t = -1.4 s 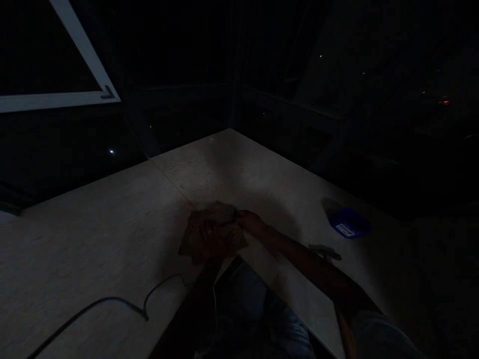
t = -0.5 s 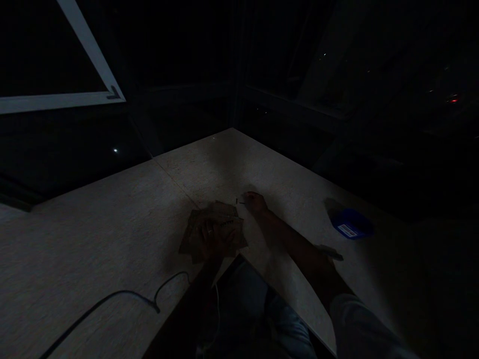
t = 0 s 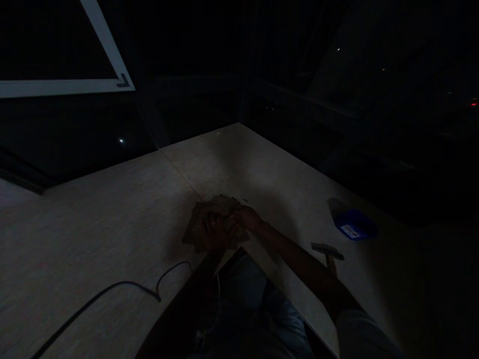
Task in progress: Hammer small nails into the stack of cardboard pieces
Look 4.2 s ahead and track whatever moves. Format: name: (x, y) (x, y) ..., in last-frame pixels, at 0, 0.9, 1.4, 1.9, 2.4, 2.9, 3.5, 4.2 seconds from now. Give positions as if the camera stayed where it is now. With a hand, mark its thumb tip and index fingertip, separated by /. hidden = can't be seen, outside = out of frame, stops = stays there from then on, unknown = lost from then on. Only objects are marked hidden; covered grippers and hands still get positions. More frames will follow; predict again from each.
small dark nail: hidden hidden hidden hidden hidden hidden (237, 187) (233, 196)
right hand: (229, 217)/(230, 220) (238, 194)/(236, 194) (241, 188)/(242, 184) (236, 202)/(235, 201) (226, 219)/(223, 223) (230, 217)/(221, 218) (237, 191)/(236, 186) (226, 224)/(221, 218)

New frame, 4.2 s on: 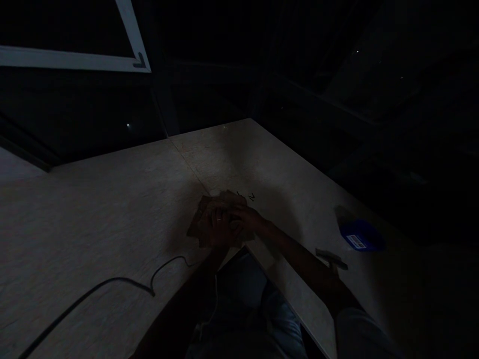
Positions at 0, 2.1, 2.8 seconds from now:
right hand: (231, 222)/(227, 215) (250, 189)/(247, 187) (227, 206)/(227, 202)

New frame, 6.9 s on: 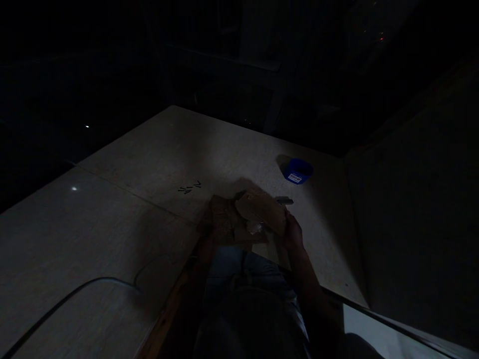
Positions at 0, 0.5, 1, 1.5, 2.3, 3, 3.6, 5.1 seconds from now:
plain rectangular cardboard piece: (262, 210) (263, 209) (251, 228) (245, 236) (233, 243) (238, 250) (235, 272) (246, 246)

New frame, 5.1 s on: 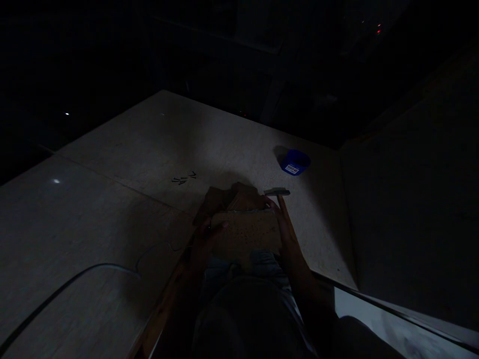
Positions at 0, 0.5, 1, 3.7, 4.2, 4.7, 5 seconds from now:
plain rectangular cardboard piece: (243, 236) (260, 256) (250, 264) (198, 258) (210, 261) (224, 256) (228, 244)
left hand: (226, 223)/(222, 220) (245, 241)/(241, 232) (235, 251)/(233, 237) (182, 273)/(178, 268) (198, 275)/(201, 273) (213, 258)/(210, 258) (218, 246)/(219, 244)

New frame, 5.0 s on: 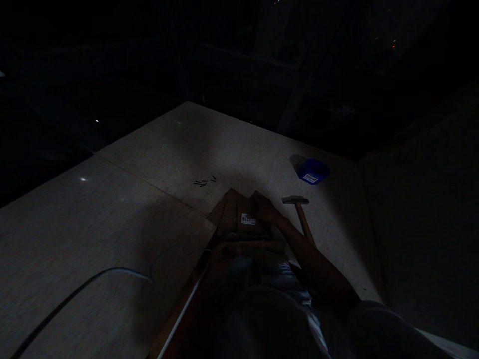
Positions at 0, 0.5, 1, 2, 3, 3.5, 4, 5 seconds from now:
stack of cardboard pieces: (236, 216) (236, 216) (236, 216) (236, 216) (236, 216) (239, 220) (241, 223) (259, 211)
cardboard piece with white label: (247, 216) (243, 221) (244, 221) (251, 222) (302, 206) (265, 228) (250, 226) (260, 216)
plain rectangular cardboard piece: (249, 248) (250, 250) (246, 248) (234, 261) (236, 231) hidden hidden hidden
left hand: (239, 249)/(239, 248) (240, 251)/(237, 251) (238, 250)/(234, 248) (218, 264)/(214, 263) (215, 220)/(209, 214) unknown
right hand: (246, 216)/(247, 202) (253, 215)/(254, 199) (258, 209)/(257, 206) (258, 221)/(255, 207) (313, 199)/(318, 185) (271, 219)/(269, 205) (258, 213)/(257, 196) (264, 209)/(265, 195)

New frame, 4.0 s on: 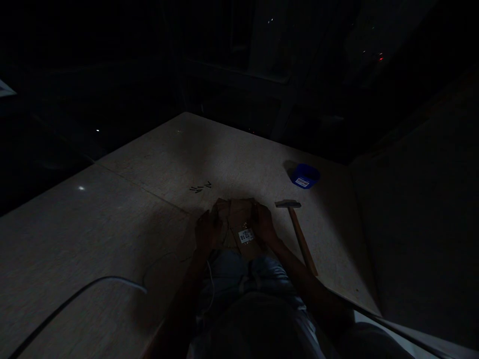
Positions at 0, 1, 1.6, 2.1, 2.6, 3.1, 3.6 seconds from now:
wooden-handled hammer: (298, 230) (298, 230) (298, 230) (297, 219) (306, 223) (324, 224) (314, 234)
stack of cardboard pieces: (232, 225) (249, 214) (251, 215) (255, 215) (264, 213) (287, 216) (283, 217)
cardboard piece with white label: (243, 229) (253, 220) (252, 220) (253, 217) (259, 217) (280, 219) (274, 221)
left hand: (220, 219)/(217, 209) (237, 212)/(233, 202) (245, 211)/(239, 201) (245, 204)/(239, 196) (257, 203)/(256, 192) (268, 204)/(260, 193) (262, 215)/(257, 204)
right hand: (251, 217)/(250, 201) (257, 213)/(259, 200) (254, 212)/(254, 202) (287, 216)/(290, 206) (303, 225)/(301, 224) (314, 214)/(310, 215) (308, 222)/(299, 222)

